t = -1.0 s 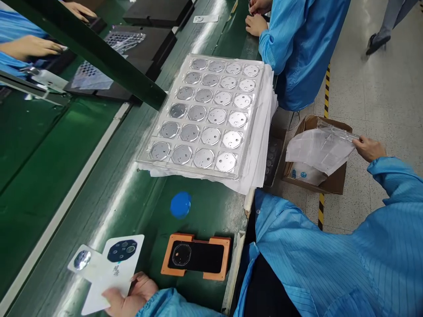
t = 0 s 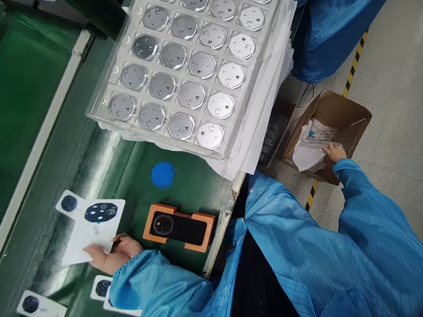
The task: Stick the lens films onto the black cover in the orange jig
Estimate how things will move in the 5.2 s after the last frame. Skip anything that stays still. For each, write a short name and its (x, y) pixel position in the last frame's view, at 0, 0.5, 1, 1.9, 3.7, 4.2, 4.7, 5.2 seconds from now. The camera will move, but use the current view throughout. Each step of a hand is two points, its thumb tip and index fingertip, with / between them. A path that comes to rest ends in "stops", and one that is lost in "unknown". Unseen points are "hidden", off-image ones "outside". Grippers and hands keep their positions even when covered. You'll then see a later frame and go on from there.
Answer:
white phone back cover: (94, 231) (95, 227) (125, 209) (138, 191) (120, 197) (115, 288) (125, 285) (125, 285)
white phone back cover: (74, 207) (74, 207) (74, 207) (74, 207) (36, 189) outside outside (80, 289)
round silver lens film: (210, 136) (210, 136) (210, 136) hidden (166, 217) stops
left hand: (92, 238)/(85, 234) (98, 237)/(89, 228) (91, 236)/(97, 232) (77, 247)/(83, 232) (67, 258)/(59, 247) outside outside (79, 270)/(123, 258)
right hand: (327, 152)/(324, 149) (309, 167)/(311, 164) (280, 115)/(277, 109) unknown

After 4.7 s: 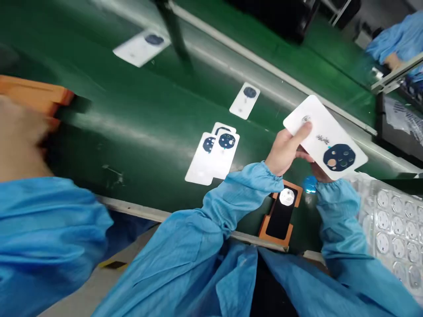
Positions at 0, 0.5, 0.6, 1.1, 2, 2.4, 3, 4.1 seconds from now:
white phone back cover: (325, 139) (319, 220) (308, 209) (315, 178) (308, 181) (278, 162) (296, 213) (286, 205)
blue protective film: hidden hidden hidden (330, 176) (316, 180) (312, 181) stops
left hand: (314, 123)/(319, 128) (318, 206)/(302, 211) (310, 199)/(293, 205) (306, 180)/(300, 183) (298, 188)/(297, 177) (273, 161)/(271, 154) (281, 216)/(293, 214) (264, 213)/(278, 202)

